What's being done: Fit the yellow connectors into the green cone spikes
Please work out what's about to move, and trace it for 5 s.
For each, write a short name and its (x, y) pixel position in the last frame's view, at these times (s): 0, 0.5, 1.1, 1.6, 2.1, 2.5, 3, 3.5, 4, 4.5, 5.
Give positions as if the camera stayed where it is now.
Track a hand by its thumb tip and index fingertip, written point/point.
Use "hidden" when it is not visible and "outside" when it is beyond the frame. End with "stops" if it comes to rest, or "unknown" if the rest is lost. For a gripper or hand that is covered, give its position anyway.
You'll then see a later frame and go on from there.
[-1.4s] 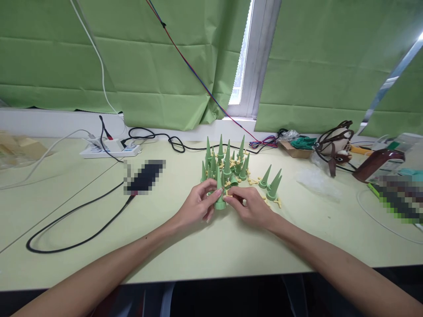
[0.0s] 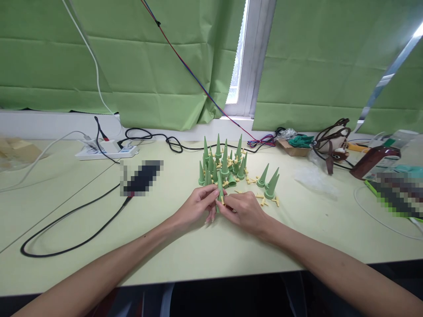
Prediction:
green cone spike: (220, 191) (220, 191) (219, 192) (219, 193) (218, 192) (218, 192) (218, 192) (218, 192) (218, 191) (216, 202) (214, 209)
yellow connector: (223, 200) (222, 200) (221, 201) (220, 201) (220, 201) (220, 200) (221, 200) (220, 200) (222, 202) (222, 206) (222, 211)
left hand: (223, 190)/(228, 196) (223, 190)/(228, 196) (223, 190)/(223, 204) (223, 192)/(218, 206) (222, 189)/(220, 202) (224, 189)/(222, 200) (224, 191)/(218, 203) (224, 190)/(216, 203) (221, 186)/(223, 198) (222, 193)/(218, 185) (220, 200)/(217, 199)
right hand: (220, 201)/(230, 214) (220, 201)/(229, 214) (219, 203)/(228, 215) (218, 204)/(224, 213) (214, 206)/(226, 212) (216, 205)/(227, 213) (216, 206)/(227, 214) (217, 205)/(227, 215) (217, 204)/(229, 214) (233, 184)/(245, 199) (234, 180)/(244, 196)

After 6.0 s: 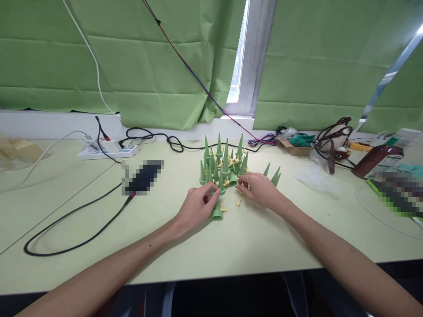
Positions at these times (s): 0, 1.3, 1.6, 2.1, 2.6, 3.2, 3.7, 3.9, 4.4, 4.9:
green cone spike: (216, 208) (217, 208) (216, 208) (217, 208) (217, 208) (216, 207) (218, 205) (219, 203) (217, 188) (213, 182)
yellow connector: (223, 209) (224, 209) (224, 209) (224, 209) (224, 210) (226, 208) (226, 207) (227, 204) (225, 196) (221, 192)
yellow connector: (245, 185) (225, 193) (224, 192) (224, 191) (227, 184) (226, 183) (227, 184) stops
left hand: (220, 192)/(218, 198) (220, 192)/(220, 200) (219, 191)/(219, 198) (218, 190)/(216, 200) (225, 195)/(220, 202) (231, 206)/(222, 209) (231, 208)/(222, 206) (231, 213)/(224, 200) (225, 201)/(224, 182) (223, 199)/(225, 185)
right hand: (239, 186)/(242, 189) (224, 197)/(223, 196) (226, 194)/(222, 194) (227, 192)/(223, 194) (231, 183)/(229, 186) (230, 184)/(229, 187) (231, 184)/(230, 186) (232, 183)/(230, 186) (236, 180)/(233, 183) (236, 181)/(233, 184)

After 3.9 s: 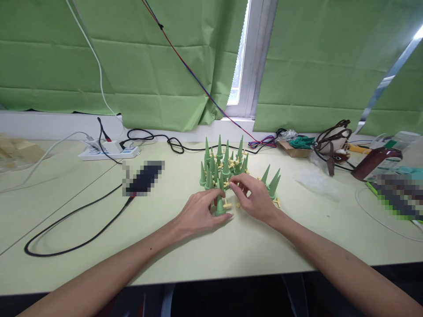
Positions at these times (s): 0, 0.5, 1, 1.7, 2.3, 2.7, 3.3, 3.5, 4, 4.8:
green cone spike: (219, 204) (217, 190) (214, 183) (203, 186) (209, 191) (211, 192) stops
yellow connector: (227, 205) (225, 198) (222, 193) (216, 189) (219, 192) (220, 194) stops
yellow connector: (227, 184) (230, 182) (229, 183) (229, 185) (225, 190) (224, 191) stops
left hand: (231, 214)/(224, 202) (225, 202)/(225, 183) (223, 201)/(225, 187) (219, 194)/(219, 186) (222, 197)/(221, 189) (223, 199)/(222, 194) stops
right hand: (232, 184)/(230, 188) (237, 182)/(233, 184) (237, 183)/(234, 186) (237, 186)/(233, 188) (231, 191)/(228, 193) (228, 192)/(225, 194) (228, 192)/(224, 194) (227, 191)/(224, 195) (226, 191)/(232, 201) (228, 194)/(227, 198)

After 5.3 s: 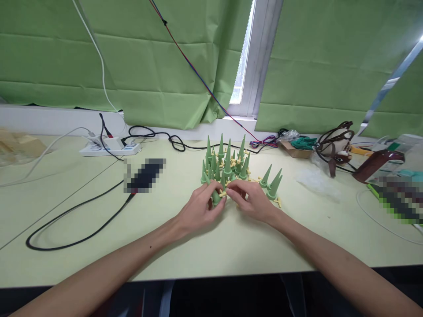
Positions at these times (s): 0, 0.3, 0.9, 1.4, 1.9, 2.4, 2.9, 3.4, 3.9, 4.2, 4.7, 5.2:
left hand: (224, 199)/(224, 195) (224, 200)/(224, 198) (226, 203)/(225, 199) (225, 202)/(225, 198) (223, 199)/(225, 195) (223, 201)/(224, 195) (225, 203)/(227, 196) (226, 203)/(226, 195) (226, 198)/(227, 193) (224, 194)/(226, 190) (220, 187)/(210, 169) (225, 192)/(223, 194)
right hand: (228, 191)/(230, 197) (228, 194)/(228, 199) (226, 192)/(240, 204) (227, 197)/(225, 200) (227, 195)/(230, 200) (227, 202)/(227, 195) (229, 203)/(225, 202) (229, 194)/(231, 196) (229, 192)/(232, 199) (228, 191)/(234, 200) (230, 190)/(230, 196) (229, 191)/(229, 198)

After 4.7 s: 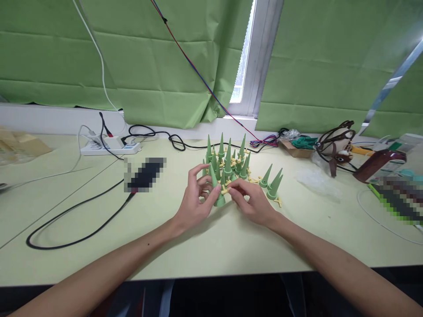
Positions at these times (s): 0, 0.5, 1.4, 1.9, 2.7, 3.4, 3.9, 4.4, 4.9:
green cone spike: (216, 188) (216, 188) (216, 188) (217, 190) (216, 187) (218, 190) (218, 191) (217, 196) (219, 198)
left hand: (221, 187)/(210, 168) (225, 192)/(223, 193) (227, 192)/(224, 194) (226, 195)/(226, 195) (226, 193)/(225, 194) (226, 197)/(225, 196) (226, 198)/(226, 195) (225, 200)/(229, 197) (223, 200)/(232, 197)
right hand: (231, 190)/(230, 195) (230, 191)/(229, 197) (229, 192)/(230, 200) (229, 192)/(238, 204) (228, 191)/(230, 197) (229, 193)/(235, 203) (229, 191)/(236, 202) (231, 188)/(234, 198) (231, 188)/(232, 199)

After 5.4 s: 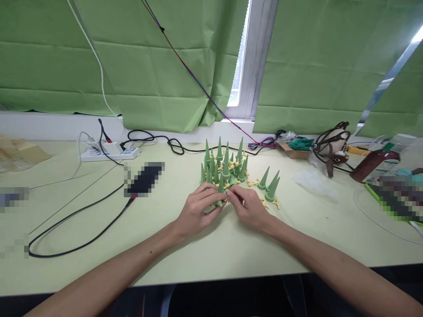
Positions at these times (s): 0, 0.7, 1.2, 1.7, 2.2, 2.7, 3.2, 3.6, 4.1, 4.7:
green cone spike: (217, 203) (218, 202) (221, 204) (221, 203) (239, 188) (247, 185) (244, 187) (241, 187) (239, 182) (228, 157)
left hand: (224, 203)/(229, 201) (227, 207)/(226, 192) (226, 213)/(231, 193) (225, 212)/(231, 191) (225, 203)/(225, 187) (228, 210)/(230, 206) (228, 211)/(231, 209) (228, 214)/(230, 216) (228, 214)/(226, 223) (223, 213)/(229, 218)
right hand: (228, 192)/(234, 204) (226, 201)/(225, 199) (224, 208)/(230, 209) (225, 206)/(229, 209) (246, 177)/(247, 184) (249, 170)/(249, 175) (244, 174)/(247, 180) (240, 180)/(248, 187) (239, 174)/(252, 185) (222, 152)/(230, 158)

